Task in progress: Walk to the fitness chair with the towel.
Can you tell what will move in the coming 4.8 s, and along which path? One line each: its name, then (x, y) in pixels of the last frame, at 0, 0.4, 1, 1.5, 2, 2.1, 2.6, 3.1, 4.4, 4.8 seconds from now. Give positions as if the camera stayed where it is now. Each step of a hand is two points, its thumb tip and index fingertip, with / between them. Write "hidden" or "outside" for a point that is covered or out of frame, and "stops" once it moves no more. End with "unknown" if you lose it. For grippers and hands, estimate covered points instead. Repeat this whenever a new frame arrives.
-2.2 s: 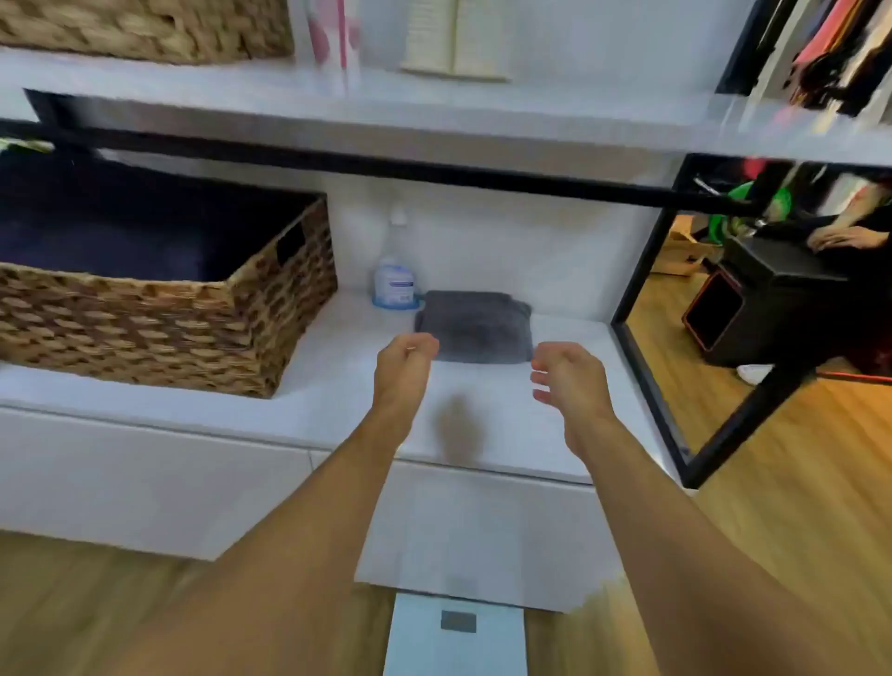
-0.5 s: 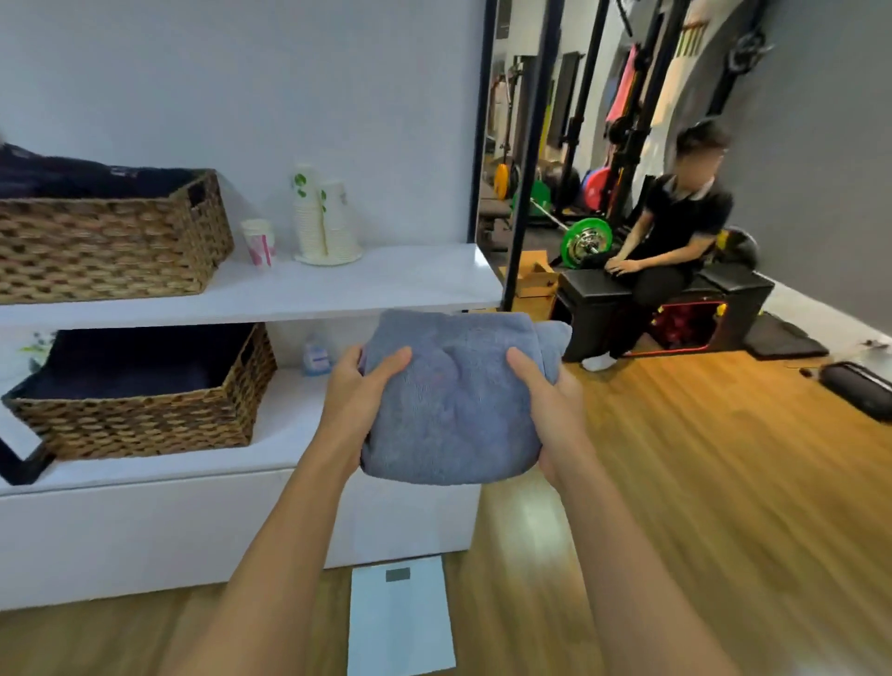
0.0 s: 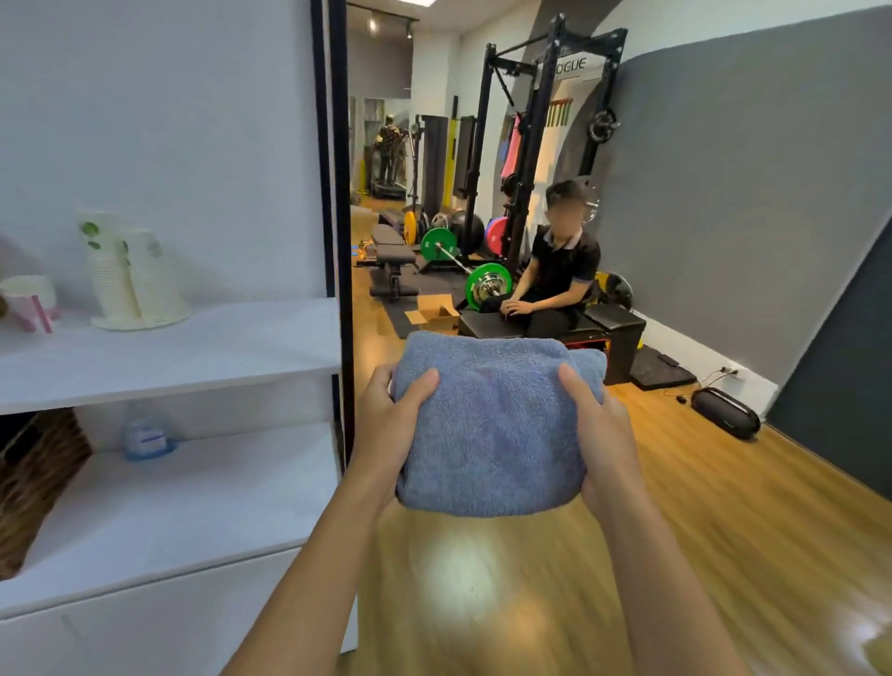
gray-blue folded towel: (493, 424) (487, 289) (433, 227) (402, 200) (372, 187) (368, 185) (351, 175) (339, 170) (371, 210) (377, 219)
left hand: (434, 370)/(425, 369) (454, 259)/(447, 263) (415, 210)/(410, 214) (388, 187)/(385, 190) (361, 178)/(358, 180) (357, 175)/(354, 178) (343, 167)/(341, 168) (332, 163)/(331, 165) (373, 209)/(374, 210) (381, 219)/(381, 220)
right hand: (557, 363)/(551, 373) (521, 252)/(516, 257) (449, 205)/(446, 210) (412, 184)/(412, 188) (381, 176)/(380, 179) (376, 174)/(375, 177) (358, 166)/(357, 169) (346, 163)/(346, 165) (373, 208)/(377, 208) (373, 223)/(376, 223)

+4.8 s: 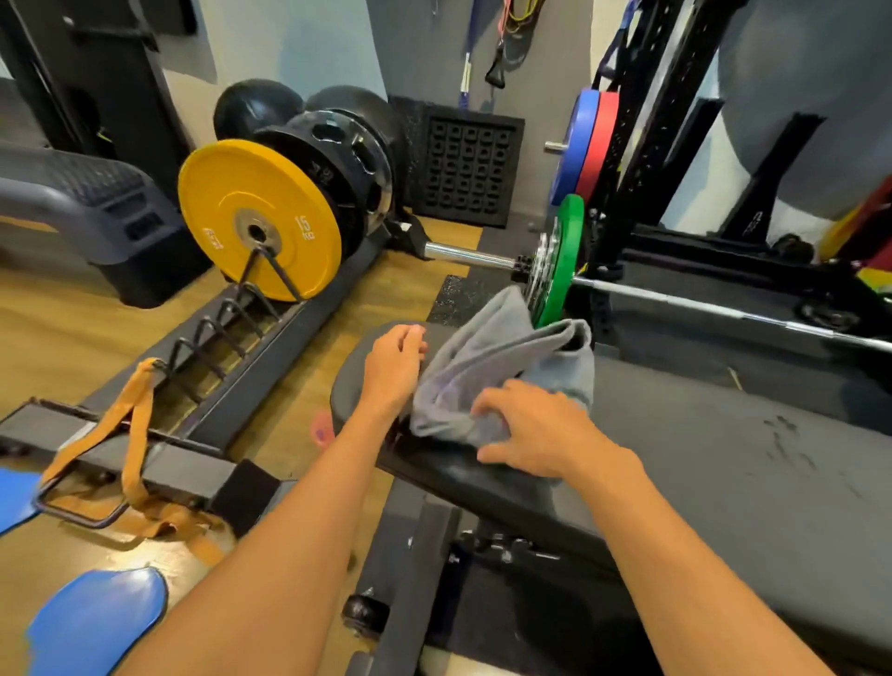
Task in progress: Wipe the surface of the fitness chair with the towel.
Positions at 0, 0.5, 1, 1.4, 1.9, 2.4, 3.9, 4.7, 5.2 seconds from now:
gray-blue folded towel: (505, 374) (495, 396) (471, 433) (469, 353) (416, 434) (441, 356) (603, 387) (666, 418) (762, 575)
left hand: (416, 326)/(428, 338) (462, 347)/(450, 342) (398, 330)/(398, 326) (402, 302)/(411, 325) (390, 287)/(406, 324) (387, 297)/(390, 295) (542, 312)/(520, 347) (622, 328)/(622, 347) (666, 358)/(643, 360)
right hand: (478, 435)/(477, 403) (454, 364)/(483, 345) (424, 383)/(455, 371) (434, 306)/(452, 309) (384, 387)/(406, 393) (410, 317)/(425, 322) (576, 340)/(588, 347) (638, 363)/(649, 372) (710, 495)/(718, 506)

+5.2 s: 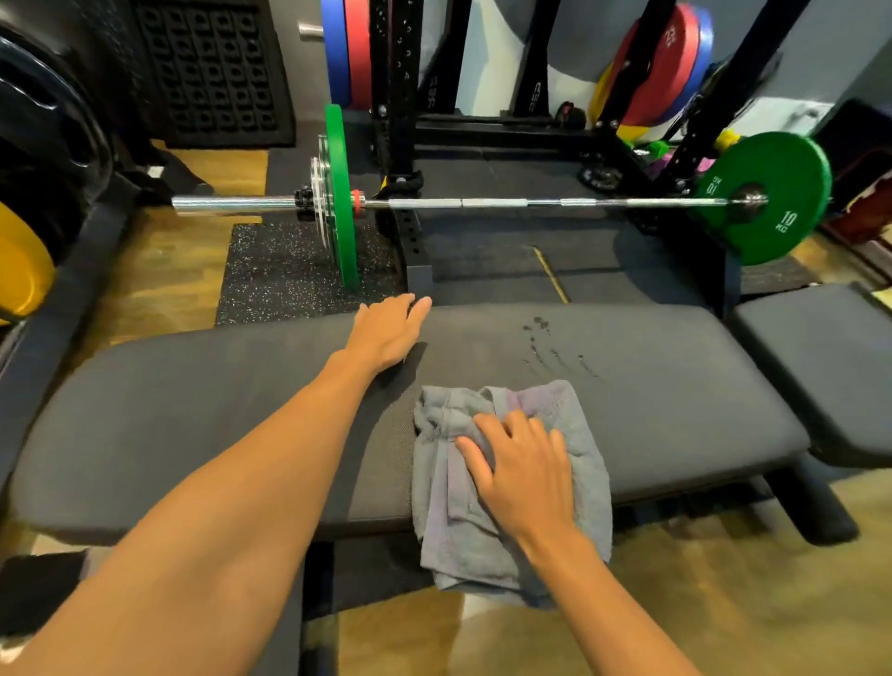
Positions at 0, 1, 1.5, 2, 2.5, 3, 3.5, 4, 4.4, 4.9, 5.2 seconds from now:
gray-blue folded towel: (511, 488) (558, 463) (532, 324) (589, 443) (593, 371) (626, 358) (712, 438) (671, 330) (758, 430) (705, 331) (758, 378)
left hand: (424, 300)/(414, 301) (479, 289)/(466, 322) (484, 275)/(476, 280) (526, 280)/(505, 320) (533, 283)/(519, 305) (574, 282)/(563, 318) (637, 291)/(617, 320) (630, 272)/(618, 303) (667, 292)/(647, 318) (671, 285)/(642, 316) (705, 290)/(687, 316)
right hand: (465, 436)/(479, 436) (518, 410)/(527, 411) (500, 288)/(512, 294) (557, 390)/(566, 398) (557, 330)/(564, 330) (600, 312)/(606, 323) (672, 397)/(675, 396) (642, 284)/(644, 293) (719, 385)/(717, 390) (679, 285)/(678, 290) (728, 331)/(721, 328)

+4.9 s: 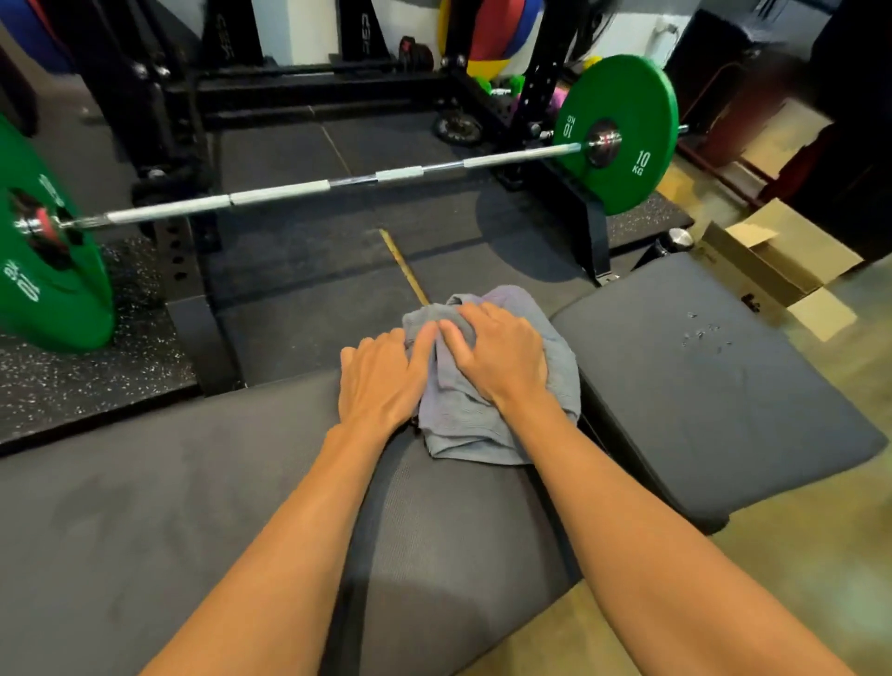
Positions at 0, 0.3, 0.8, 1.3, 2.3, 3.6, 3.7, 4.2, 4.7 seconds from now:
gray-blue folded towel: (493, 376) (554, 446) (697, 391) (688, 385) (733, 443) (684, 285) (689, 286) (831, 409) (730, 308)
left hand: (428, 325)/(410, 368) (474, 327)/(467, 359) (592, 308)/(576, 310) (580, 300)/(583, 323) (614, 283)/(603, 315) (647, 245)/(613, 254) (652, 250)/(614, 249) (673, 247)/(652, 290) (688, 245)/(654, 283)
right hand: (447, 317)/(458, 317) (502, 392)/(504, 377) (643, 357)/(641, 327) (635, 347)/(641, 334) (684, 410)/(682, 402) (651, 251)/(654, 254) (657, 252)/(657, 256) (777, 363)/(777, 365) (701, 266)/(702, 272)

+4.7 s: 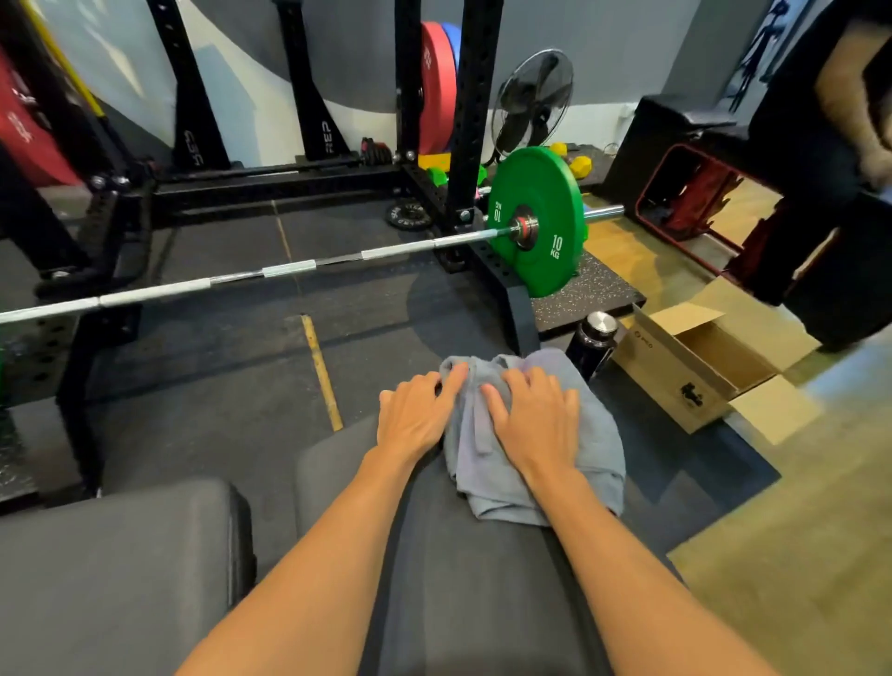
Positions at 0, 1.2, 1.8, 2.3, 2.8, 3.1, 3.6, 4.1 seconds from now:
gray-blue folded towel: (532, 438) (491, 519) (452, 408) (556, 631) (538, 425) (643, 601) (530, 396) (479, 625)
left hand: (461, 366)/(453, 404) (393, 428)/(396, 429) (377, 379)/(362, 371) (433, 388)/(431, 412) (445, 378)/(443, 410) (447, 380)/(443, 393) (437, 375)/(437, 406) (354, 394)/(366, 434)
right hand: (493, 388)/(507, 392) (412, 470)/(442, 434) (398, 363)/(417, 372) (487, 555)/(507, 567) (491, 378)/(505, 386) (577, 533)/(591, 543) (480, 354)/(496, 365) (406, 551)/(431, 570)

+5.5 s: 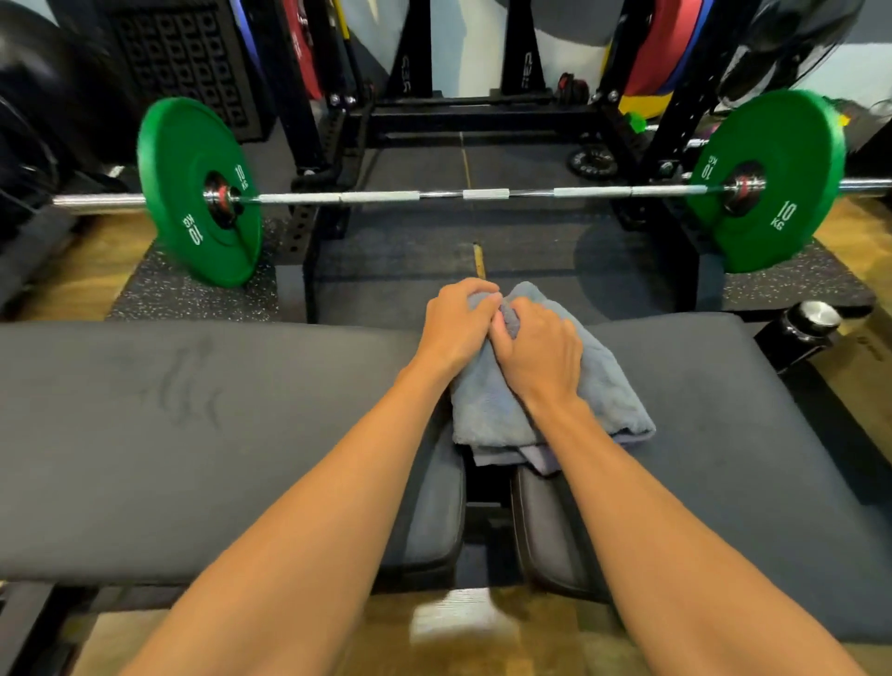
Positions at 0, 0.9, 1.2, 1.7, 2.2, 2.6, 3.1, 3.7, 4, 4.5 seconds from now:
gray-blue folded towel: (544, 379) (410, 424) (394, 488) (392, 411) (340, 391) (267, 434) (239, 339) (122, 460) (176, 340) (57, 483)
left hand: (498, 298)/(504, 295) (324, 323)/(326, 355) (323, 318)/(307, 354) (304, 303)/(329, 313) (253, 272)/(286, 296) (171, 306)/(159, 341) (118, 295)/(149, 302) (67, 310)/(80, 342) (51, 301)/(87, 301) (7, 313)/(5, 340)
right hand: (503, 309)/(514, 335) (357, 368)/(389, 380) (355, 411)/(381, 428) (339, 365)/(377, 374) (297, 334)/(324, 344) (225, 386)/(259, 394) (191, 294)/(223, 298) (90, 398)/(125, 411) (114, 299)/(155, 295) (26, 422)/(56, 436)

